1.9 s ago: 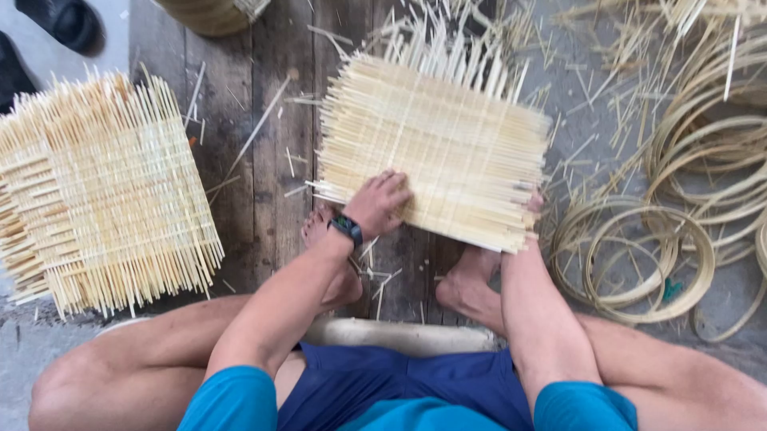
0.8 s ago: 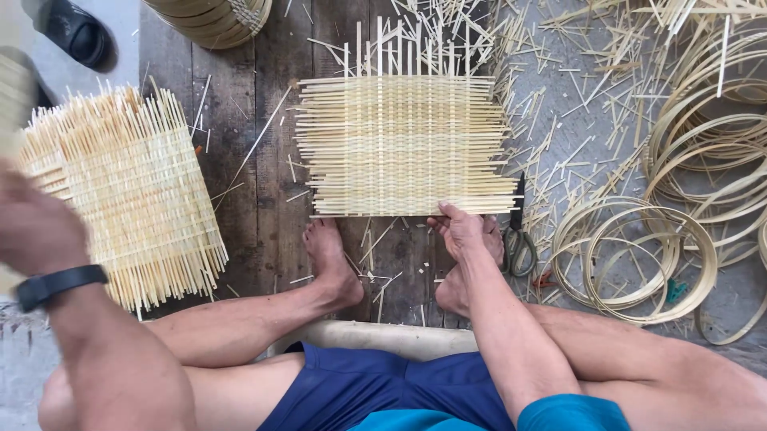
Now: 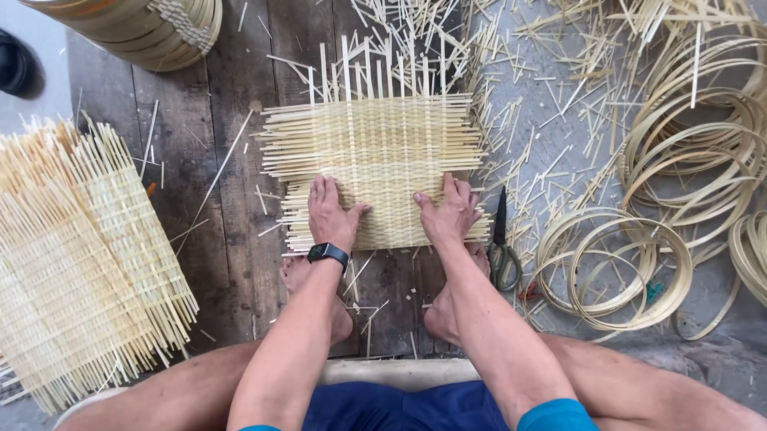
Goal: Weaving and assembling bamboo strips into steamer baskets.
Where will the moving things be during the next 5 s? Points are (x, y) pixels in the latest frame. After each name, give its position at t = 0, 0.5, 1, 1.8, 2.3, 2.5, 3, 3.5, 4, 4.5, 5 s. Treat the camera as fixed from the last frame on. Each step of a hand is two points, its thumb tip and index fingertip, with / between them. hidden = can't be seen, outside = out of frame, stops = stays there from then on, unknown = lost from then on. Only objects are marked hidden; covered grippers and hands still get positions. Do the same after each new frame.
bamboo hoop: (629, 274) (629, 274) (647, 288) (757, 218) (627, 125) (540, 130) (443, 246) (452, 302) (466, 287) (405, 198) (391, 220)
left hand: (368, 205)/(326, 176) (388, 231)/(383, 240) (391, 237)/(389, 236) (464, 290)/(459, 288) (428, 189)/(445, 179) (400, 179)/(426, 156) (354, 194)/(381, 210) (364, 185)/(379, 255) (370, 180)/(394, 237) (299, 170)/(321, 184) (291, 170)/(296, 193)
right hand: (417, 196)/(448, 175) (417, 196)/(447, 173) (593, 224)/(628, 233) (723, 223)/(708, 229) outside/(752, 182) (672, 164)/(642, 181) (513, 178)/(494, 181) (378, 263)/(385, 250) (395, 222)/(410, 208) (510, 168)/(473, 170) (463, 187)/(444, 164)

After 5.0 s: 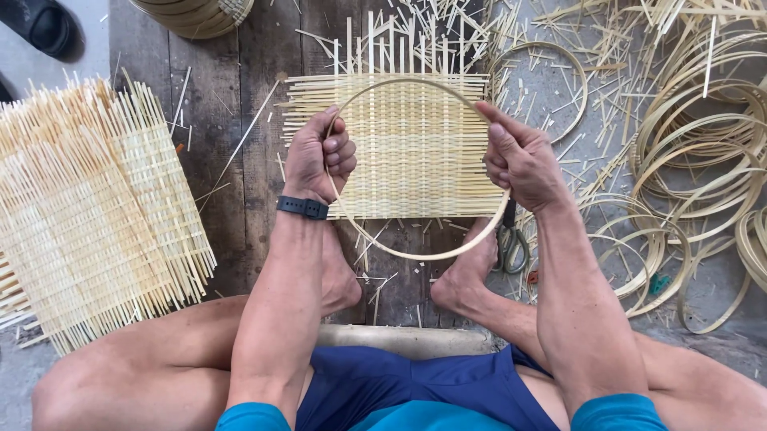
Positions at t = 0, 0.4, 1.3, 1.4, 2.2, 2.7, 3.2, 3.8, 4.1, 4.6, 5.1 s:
woven bamboo mat (basket base): (395, 144) (395, 144) (395, 144) (395, 144) (395, 144) (409, 127) (408, 139) (408, 156) (410, 170) (408, 174) (398, 165)
bamboo hoop: (417, 168) (410, 139) (403, 153) (403, 153) (401, 159) (415, 139) (414, 151) (411, 158) (411, 170) (408, 174) (400, 163)
left hand: (330, 106)/(334, 127) (316, 117)/(337, 126) (342, 156)/(336, 148) (341, 157)/(335, 149) (340, 157)/(333, 152) (409, 84)/(410, 67) (405, 89)/(408, 89) (406, 88)/(398, 104) (414, 98)/(400, 119) (405, 103)/(392, 103) (357, 105)/(356, 122)
right hand: (494, 128)/(476, 108) (496, 133)/(489, 107) (461, 156)/(468, 147) (463, 151)/(468, 144) (461, 158)/(466, 152) (381, 197)/(388, 146) (405, 156)/(402, 133) (423, 92)/(422, 95) (451, 115)/(456, 136) (435, 94)/(455, 99) (384, 87)/(400, 103)

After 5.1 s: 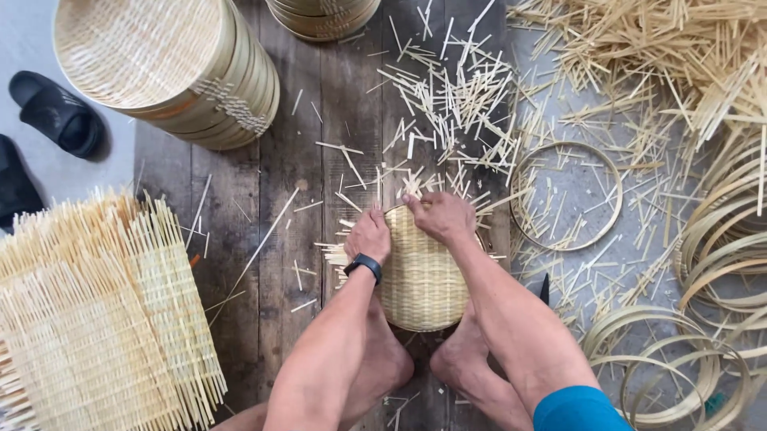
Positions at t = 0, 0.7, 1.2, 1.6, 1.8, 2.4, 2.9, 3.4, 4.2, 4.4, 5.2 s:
woven bamboo mat (basket base): (419, 266) (456, 235) (436, 275) (447, 242) (458, 239) (440, 260) (437, 258) (440, 256) (458, 257) (462, 261) (478, 255)
bamboo hoop: (422, 267) (465, 246) (439, 276) (450, 242) (460, 239) (442, 260) (439, 257) (442, 256) (460, 257) (465, 261) (481, 255)
bamboo hoop: (566, 195) (566, 195) (582, 233) (660, 365) (660, 365) hidden hidden hidden hidden hidden hidden
round wooden mold: hidden (464, 250) (441, 276) (450, 240) (460, 239) (442, 258) (440, 256) (444, 256) (460, 257) (465, 261) (481, 255)
large scissors: (544, 297) (544, 297) (544, 297) (544, 297) (540, 323) (602, 272) (523, 260) (540, 283) (530, 252) (522, 246) (542, 247)
left hand: (378, 206)/(377, 218) (461, 279)/(463, 275) (431, 307)/(446, 241) (469, 280)/(470, 229) (476, 279)/(482, 231) (443, 284)/(456, 229) (435, 285)/(457, 232) (479, 279)/(447, 225) (490, 287)/(474, 240) (490, 291)/(482, 242) (507, 276)/(472, 220)
right hand: (406, 195)/(422, 203) (627, 308)/(630, 302) (578, 286)/(572, 285) (550, 348)/(561, 348) (531, 351)/(554, 345) (579, 304)/(583, 288) (503, 272)/(504, 278) (538, 299)/(568, 297) (551, 256)/(562, 251) (537, 248)/(554, 242) (551, 262)/(572, 249)

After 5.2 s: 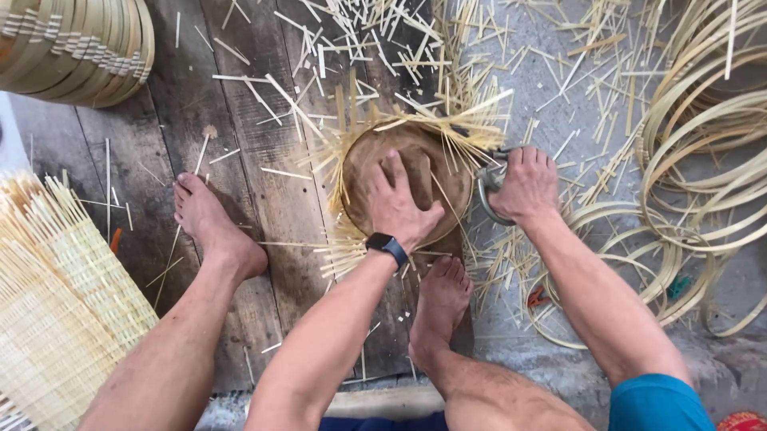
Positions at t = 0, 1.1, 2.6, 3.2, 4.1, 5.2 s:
woven bamboo mat (basket base): (405, 186) (399, 184) (401, 188) (388, 188) (394, 190) (391, 200)
bamboo hoop: (405, 186) (399, 184) (401, 188) (388, 188) (394, 190) (391, 200)
round wooden mold: (405, 186) (399, 184) (401, 188) (388, 188) (394, 190) (391, 200)
large scissors: (491, 162) (478, 156) (471, 158) (464, 152) (464, 148) (469, 166)
left hand: (438, 204)/(388, 148) (400, 226)/(422, 154) (432, 220)/(411, 163) (395, 232)/(416, 174) (396, 229)/(410, 157) (385, 241)/(425, 184)
right hand: (492, 179)/(515, 161) (498, 170)/(513, 167) (491, 179)/(498, 151) (498, 169)/(503, 155) (493, 178)/(488, 157) (468, 192)/(500, 169)

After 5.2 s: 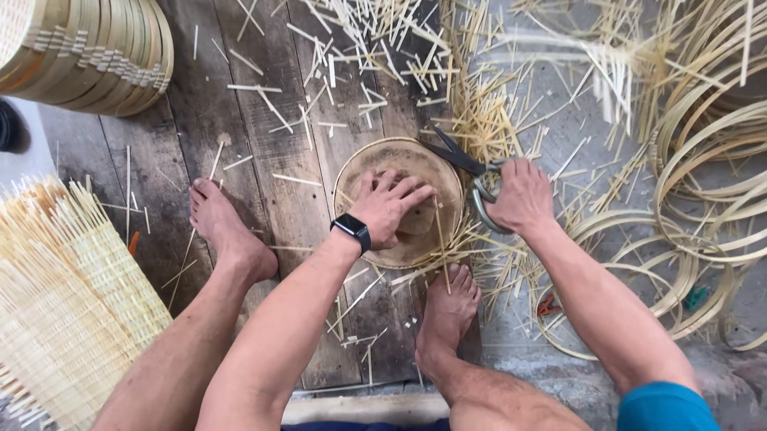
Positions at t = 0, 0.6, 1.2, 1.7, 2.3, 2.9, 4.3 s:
woven bamboo mat (basket base): (398, 204) (398, 202) (399, 212) (402, 212) (406, 210) (402, 193) (429, 206)
bamboo hoop: (398, 204) (398, 202) (399, 212) (402, 212) (406, 210) (402, 193) (429, 206)
round wooden mold: (398, 204) (398, 202) (399, 213) (401, 212) (406, 210) (402, 193) (426, 224)
large scissors: (476, 170) (512, 158) (523, 159) stops
left hand: (391, 244)/(431, 188) (405, 236)/(432, 184) (420, 148)/(410, 147) (370, 146)/(359, 139) (346, 182)/(344, 184) (368, 240)/(373, 232) (421, 195)/(411, 164)
right hand: (475, 196)/(507, 173) (510, 185)/(528, 188) (456, 196)/(459, 196) (459, 210)/(469, 203) (470, 212)/(473, 208) (458, 224)/(452, 222) (397, 243)/(439, 189)

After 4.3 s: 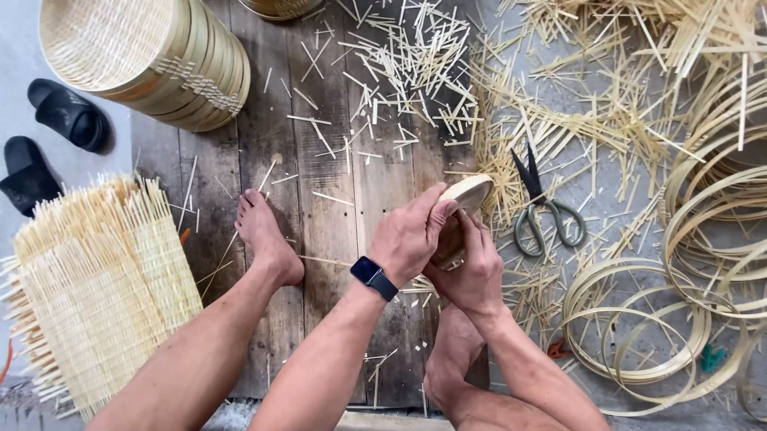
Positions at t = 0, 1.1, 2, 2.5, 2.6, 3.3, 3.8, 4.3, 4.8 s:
woven bamboo mat (basket base): (455, 215) (346, 179) (391, 173) (65, 38) (70, 34) (87, 49) (87, 49) hidden hidden
woven bamboo mat: (86, 323) (86, 323) (86, 323) (86, 323) (86, 323) (86, 323) outside (392, 220) (404, 215)
pale woven bamboo mat: (162, 269) (162, 269) (162, 269) (162, 269) (162, 269) (162, 269) outside (120, 195) (161, 197)
bamboo hoop: (455, 215) (346, 179) (391, 173) (65, 38) (70, 34) (87, 49) (87, 49) hidden hidden
round wooden mold: (451, 233) (442, 225) (409, 239) (411, 229) (410, 229) (410, 225) (407, 225) hidden hidden
left hand: (450, 204)/(441, 182) (263, 145)/(279, 148) (391, 244)/(404, 223) (119, 58)/(125, 58) (121, 57)/(127, 62) (188, 200)/(106, 190) (225, 197)/(224, 201) (403, 291)/(434, 271) (376, 239)/(344, 213)
right hand: (422, 253)/(463, 206) (502, 241)/(484, 235) (449, 265)/(440, 268) (457, 273)/(449, 273) (455, 271)/(447, 272) (455, 269)/(447, 270) (451, 266)/(444, 266) (505, 232)/(481, 232) (497, 239)/(518, 222)

